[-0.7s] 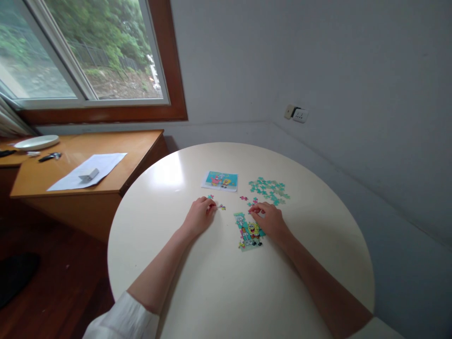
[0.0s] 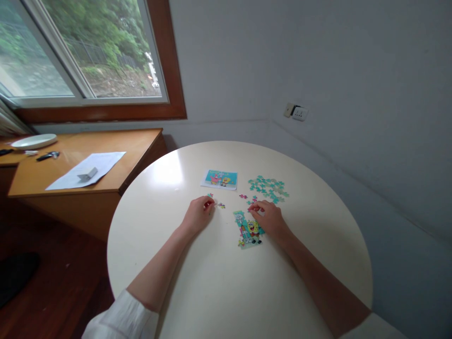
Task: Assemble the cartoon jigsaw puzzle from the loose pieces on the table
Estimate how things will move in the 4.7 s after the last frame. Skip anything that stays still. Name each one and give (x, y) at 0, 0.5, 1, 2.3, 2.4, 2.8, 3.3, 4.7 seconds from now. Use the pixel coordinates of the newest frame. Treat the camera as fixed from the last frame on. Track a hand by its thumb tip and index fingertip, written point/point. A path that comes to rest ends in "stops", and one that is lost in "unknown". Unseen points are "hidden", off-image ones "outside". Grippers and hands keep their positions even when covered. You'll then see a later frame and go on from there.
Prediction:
pink and dark puzzle piece: (212, 204) (215, 205) (234, 221) (238, 230) stops
left hand: (212, 204)/(215, 207) (217, 201)/(214, 206) (232, 224)/(236, 228) (238, 231)/(238, 234) (238, 232)/(238, 234) (237, 232)/(239, 234) (231, 225)/(237, 230) (229, 224)/(239, 231)

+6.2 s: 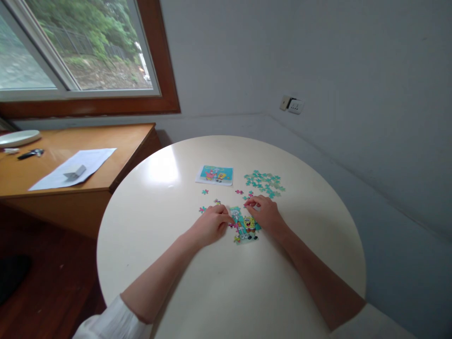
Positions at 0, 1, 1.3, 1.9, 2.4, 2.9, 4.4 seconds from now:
pink puzzle piece: (239, 192) (239, 192) (239, 192) (239, 192) (238, 192) (238, 192) (233, 226)
left hand: (225, 221)/(236, 226) (205, 204)/(213, 205) (200, 201)/(207, 201) (194, 199)/(200, 198) (166, 155)/(165, 153) (195, 177)/(195, 175) (215, 202)/(220, 202)
right hand: (249, 206)/(246, 206) (256, 201)/(249, 201) (259, 202)/(250, 199) (258, 203)/(249, 198) (240, 192)/(237, 189) (239, 192)/(238, 192) (232, 225)/(230, 224)

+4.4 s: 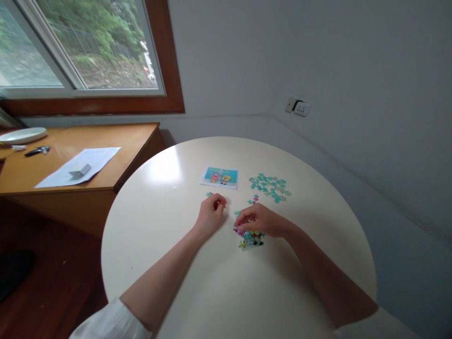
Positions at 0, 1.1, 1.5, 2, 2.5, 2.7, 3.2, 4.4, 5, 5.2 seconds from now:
left hand: (220, 206)/(225, 206) (220, 206)/(226, 207) (220, 206)/(226, 207) (220, 206)/(226, 207) (220, 206)/(226, 207) (220, 206)/(226, 206) (240, 224)/(231, 219) (273, 265)/(264, 231) (271, 261)/(262, 229) (270, 259)/(260, 229)
right hand: (238, 230)/(235, 229) (240, 238)/(239, 238) (240, 237)/(238, 237) (240, 237)/(236, 237) (240, 237)/(240, 236) (239, 232)/(242, 231) (252, 197)/(255, 199) (254, 200)/(254, 201) (251, 206)/(250, 205) (250, 209)/(250, 208)

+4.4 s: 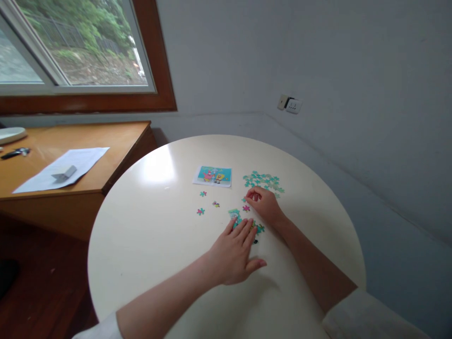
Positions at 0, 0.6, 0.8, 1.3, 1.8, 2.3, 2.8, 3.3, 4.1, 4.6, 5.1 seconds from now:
pink and teal puzzle piece: (249, 197) (249, 197) (249, 197) (249, 197) (249, 197) (249, 197) (249, 197) (249, 197) (250, 196) (250, 194) (231, 208)
left hand: (267, 263)/(259, 229) (266, 258)/(256, 227) (264, 257)/(254, 227) (221, 200)/(224, 209) (215, 197)/(215, 209) (197, 195)/(203, 194) (190, 190)/(195, 188) (190, 190)/(194, 188) (203, 199)/(210, 198) (209, 200)/(214, 198) (228, 208)/(229, 208)
right hand: (248, 198)/(248, 199) (246, 204)/(244, 203) (244, 207)/(244, 206) (244, 207)/(245, 207) (245, 210)/(244, 208) (244, 211)/(244, 207) (252, 196)/(249, 196) (254, 195)/(249, 193) (251, 196)/(252, 193) (251, 195)/(252, 196) (235, 207)/(236, 208)

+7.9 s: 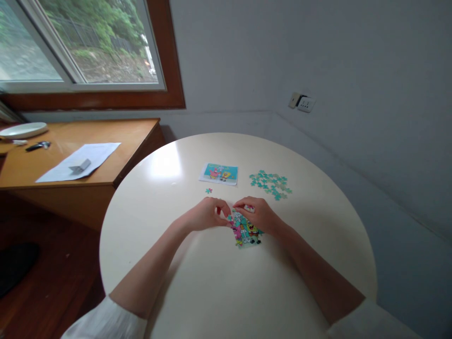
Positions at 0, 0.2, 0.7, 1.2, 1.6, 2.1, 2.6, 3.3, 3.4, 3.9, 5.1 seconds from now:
left hand: (232, 226)/(228, 219) (230, 231)/(227, 223) (229, 233)/(229, 226) (229, 234)/(229, 226) (229, 234)/(228, 227) (230, 234)/(230, 226) (225, 222)/(225, 223) (224, 208)/(218, 211) (216, 195)/(211, 201) (208, 206)/(204, 200) (203, 204)/(204, 205)
right hand: (237, 208)/(233, 210) (237, 209)/(233, 210) (237, 209)/(233, 211) (235, 216)/(234, 217) (233, 226)/(230, 226) (235, 227)/(233, 228) (235, 214)/(236, 216) (237, 210)/(238, 212) stops

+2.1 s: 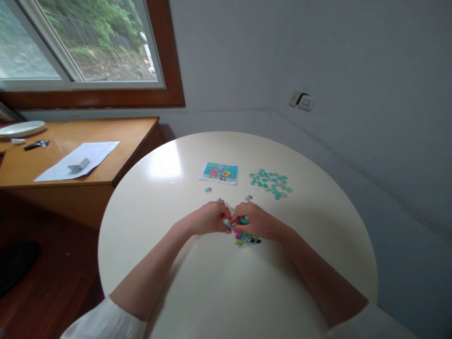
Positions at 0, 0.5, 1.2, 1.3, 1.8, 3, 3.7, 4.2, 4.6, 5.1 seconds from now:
left hand: (230, 233)/(230, 225) (225, 222)/(225, 223) (224, 207)/(218, 210) (216, 195)/(211, 201) (207, 205)/(204, 200) (203, 203)/(204, 204) (206, 203)/(209, 201) (208, 196)/(212, 196) (207, 196)/(209, 194) (204, 198)/(209, 196)
right hand: (235, 226)/(233, 228) (235, 213)/(236, 216) (237, 209)/(238, 212) stops

